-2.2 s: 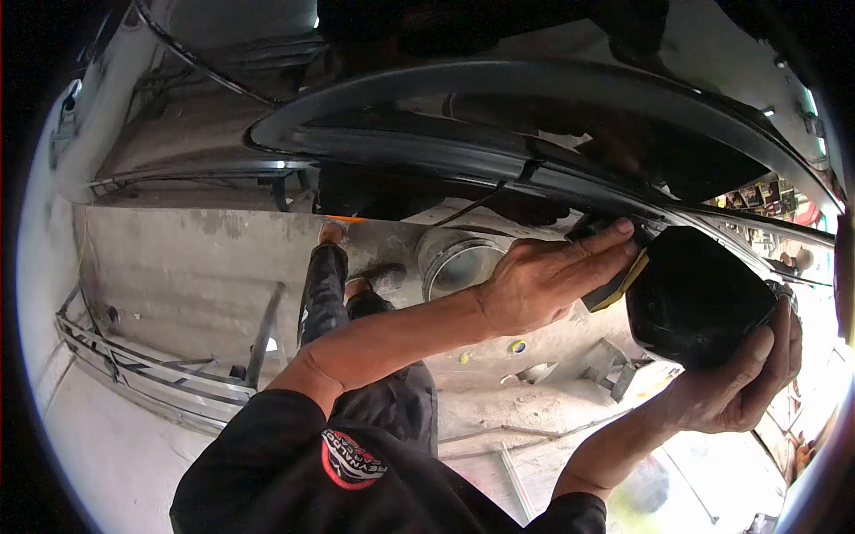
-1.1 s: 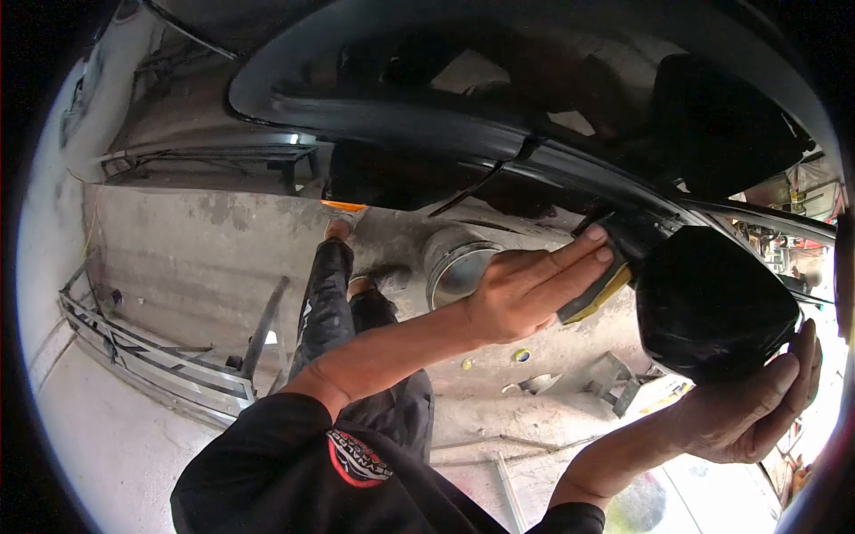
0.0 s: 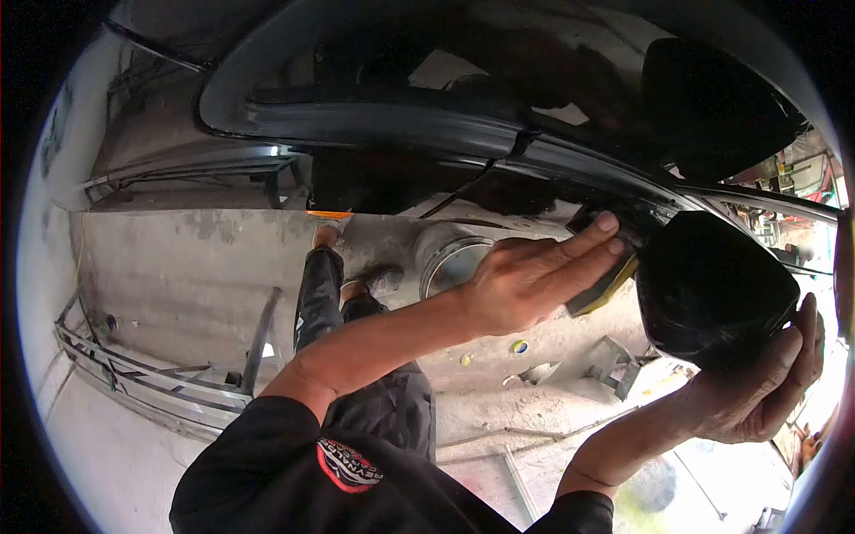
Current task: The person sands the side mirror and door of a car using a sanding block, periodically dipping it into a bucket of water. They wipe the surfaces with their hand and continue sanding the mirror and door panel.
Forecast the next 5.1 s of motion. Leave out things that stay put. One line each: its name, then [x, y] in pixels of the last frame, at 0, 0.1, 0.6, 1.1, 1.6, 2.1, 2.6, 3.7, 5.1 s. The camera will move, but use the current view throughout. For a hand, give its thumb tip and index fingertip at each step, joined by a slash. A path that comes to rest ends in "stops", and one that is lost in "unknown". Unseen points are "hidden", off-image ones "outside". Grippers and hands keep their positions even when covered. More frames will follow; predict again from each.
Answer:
yellow sanding block with dark sandpaper: [603, 284] [612, 286] [622, 279] [603, 274] [609, 288] [589, 281] [601, 277] [585, 359] [535, 378]
left hand: [573, 266]/[607, 245] [578, 269]/[622, 249] [576, 269]/[621, 242] [566, 259]/[623, 231] [558, 281]/[620, 244] [570, 266]/[601, 247] [578, 262]/[609, 231] [532, 383]/[573, 351] [490, 359]/[523, 331]
right hand: [801, 338]/[811, 303] [802, 338]/[810, 302] [800, 333]/[810, 296] [798, 335]/[809, 294] [792, 322]/[806, 290] [798, 341]/[809, 304] [798, 346]/[812, 303] [584, 374]/[589, 316] [519, 356]/[542, 350]

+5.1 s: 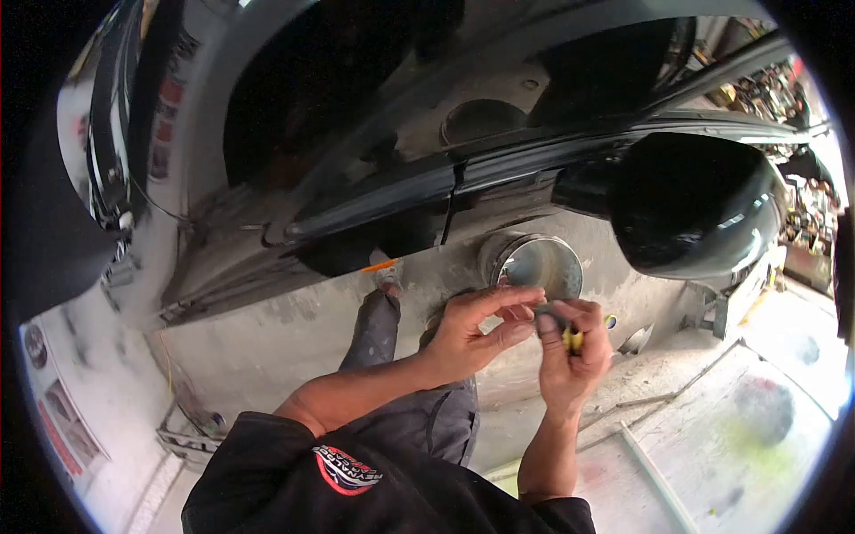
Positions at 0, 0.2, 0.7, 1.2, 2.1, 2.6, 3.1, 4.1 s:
yellow sanding block with dark sandpaper: [561, 330] [551, 358] [566, 441] [577, 423] [592, 378] [559, 305] [584, 345] [607, 251]
left hand: [521, 326]/[538, 295] [514, 340]/[524, 332] [621, 313]/[616, 201] [555, 336]/[568, 290] [503, 399]/[508, 391] [534, 292]/[548, 286] [572, 305]/[592, 300] [477, 352]/[487, 334]
right hand: [541, 316]/[558, 305] [523, 346]/[552, 331] [554, 432]/[566, 428] [568, 413]/[578, 409] [579, 376]/[594, 369] [535, 310]/[559, 295] [571, 329]/[591, 316] [623, 264]/[605, 252]

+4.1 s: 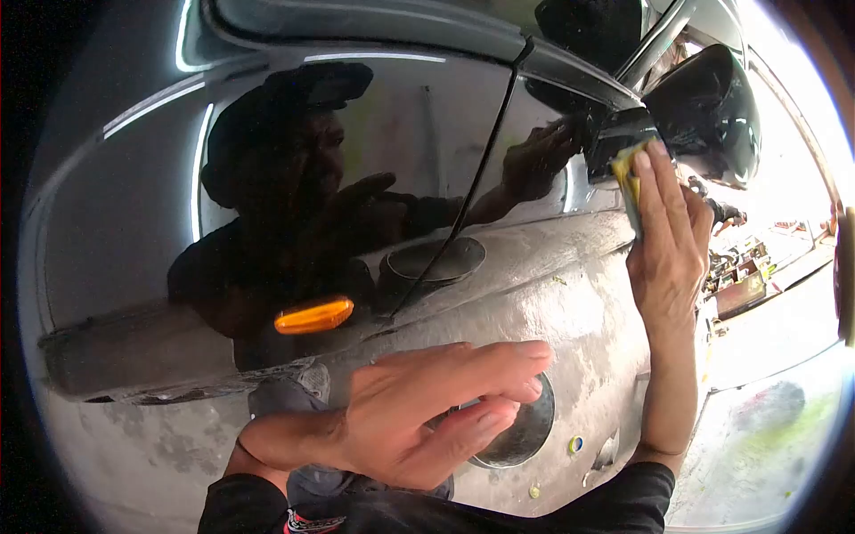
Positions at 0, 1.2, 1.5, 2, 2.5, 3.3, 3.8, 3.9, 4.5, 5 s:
yellow sanding block with dark sandpaper: [632, 178] [628, 170] [623, 164] [729, 188] [730, 134] [728, 202] [711, 180] [708, 173] [700, 168] [695, 193]
left hand: [498, 411]/[522, 336] [532, 446]/[550, 416] [529, 443]/[547, 419] [511, 437]/[534, 419] [519, 437]/[545, 419] [506, 435]/[534, 419] [501, 431]/[524, 414] [504, 431]/[527, 414] [512, 433]/[540, 413] [508, 439]/[536, 418]
right hand: [651, 206]/[637, 152] [639, 200]/[647, 156] [636, 199]/[639, 154] [730, 219]/[743, 173] [746, 166]/[734, 107] [711, 189]/[725, 180] [689, 158]/[720, 170] [692, 159]/[716, 167] [681, 144]/[704, 155] [666, 171]/[689, 165]

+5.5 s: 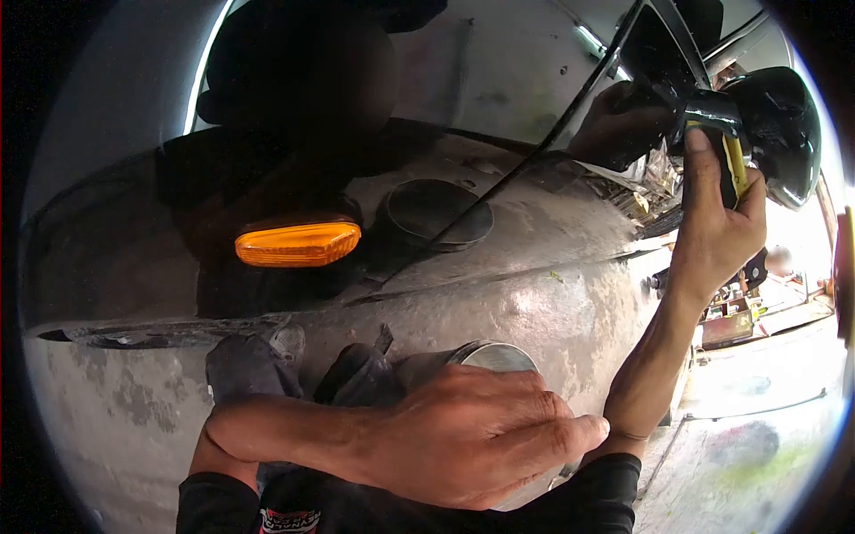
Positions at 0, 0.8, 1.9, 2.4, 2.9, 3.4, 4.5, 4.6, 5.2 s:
yellow sanding block with dark sandpaper: [727, 163] [725, 137] [730, 158] [741, 166] [758, 175] [760, 154] [725, 110] [724, 114] hidden
left hand: [551, 453]/[613, 420] [559, 440]/[608, 411] [563, 438]/[593, 399] [552, 419]/[598, 385] [546, 431]/[586, 401] [546, 435]/[588, 404] [554, 405]/[597, 364] [555, 407]/[600, 366] [560, 405]/[599, 372]
right hand: [694, 135]/[704, 161] [687, 109]/[696, 149] [707, 119]/[715, 136] [717, 121]/[715, 138] [744, 139]/[748, 144] [737, 135]/[754, 139] [743, 105]/[725, 77] [753, 127]/[729, 94] [731, 116]/[705, 91]

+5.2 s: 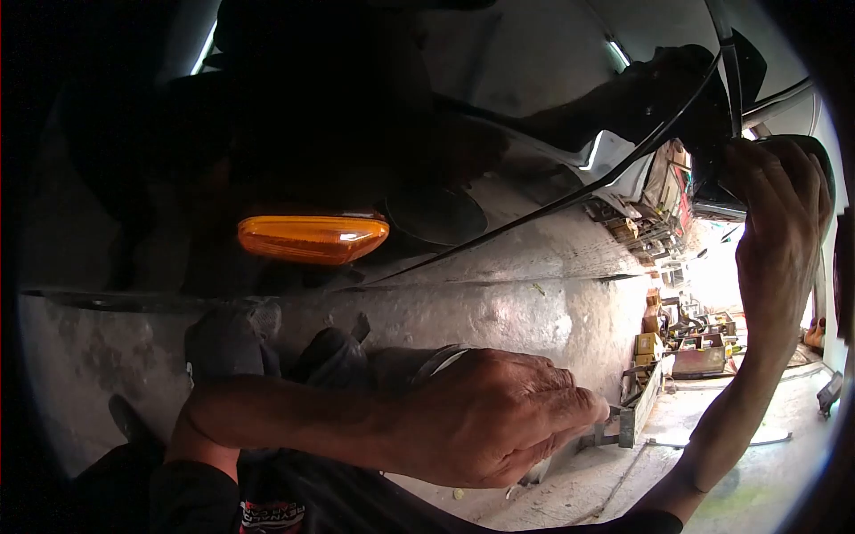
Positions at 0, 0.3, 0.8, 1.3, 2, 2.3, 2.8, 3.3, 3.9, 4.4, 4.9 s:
yellow sanding block with dark sandpaper: hidden hidden hidden hidden hidden hidden hidden [758, 248] [733, 240] [759, 232] [732, 235]
left hand: [567, 432]/[610, 406] [566, 438]/[608, 412] [567, 437]/[615, 410] [566, 434]/[604, 409] [566, 450]/[602, 418] [568, 449]/[602, 421] [569, 446]/[599, 417] [557, 452]/[589, 425] [562, 455]/[600, 422] [560, 449]/[595, 419] [562, 440]/[592, 416]
right hand: [763, 183]/[745, 155] [765, 181]/[741, 154] [771, 188]/[751, 149] [773, 193]/[750, 160] [736, 222]/[709, 182] [706, 224]/[703, 188] [710, 223]/[701, 183] [742, 226]/[749, 222] [721, 182]/[722, 225] [744, 186]/[739, 206] [715, 180]/[712, 206]

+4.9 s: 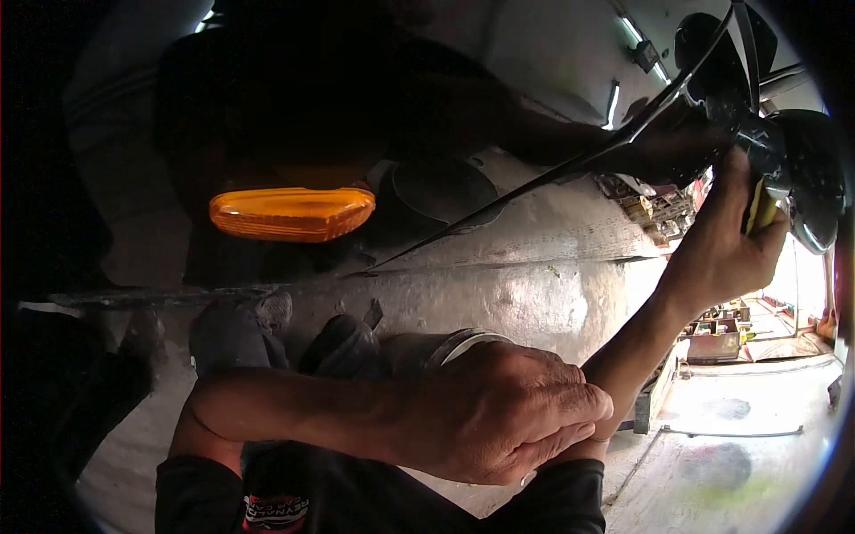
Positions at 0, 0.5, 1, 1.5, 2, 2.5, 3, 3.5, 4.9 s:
yellow sanding block with dark sandpaper: [759, 204] [762, 204] [780, 223] [794, 217] [795, 219] [748, 285] [453, 386] hidden [806, 247]
left hand: [579, 433]/[613, 406] [581, 438]/[613, 411] [581, 437]/[615, 415] [581, 443]/[619, 418] [576, 455]/[610, 432] [644, 399]/[701, 363] [749, 244]/[799, 190] [702, 238]/[770, 209] [725, 271]/[764, 230]
right hand: [738, 142]/[736, 172] [740, 144]/[745, 180] [771, 162]/[763, 175] [791, 167]/[784, 179] [787, 169]/[775, 184] [751, 251]/[739, 255] [446, 392]/[443, 387] [421, 389]/[421, 384] [799, 246]/[823, 231]

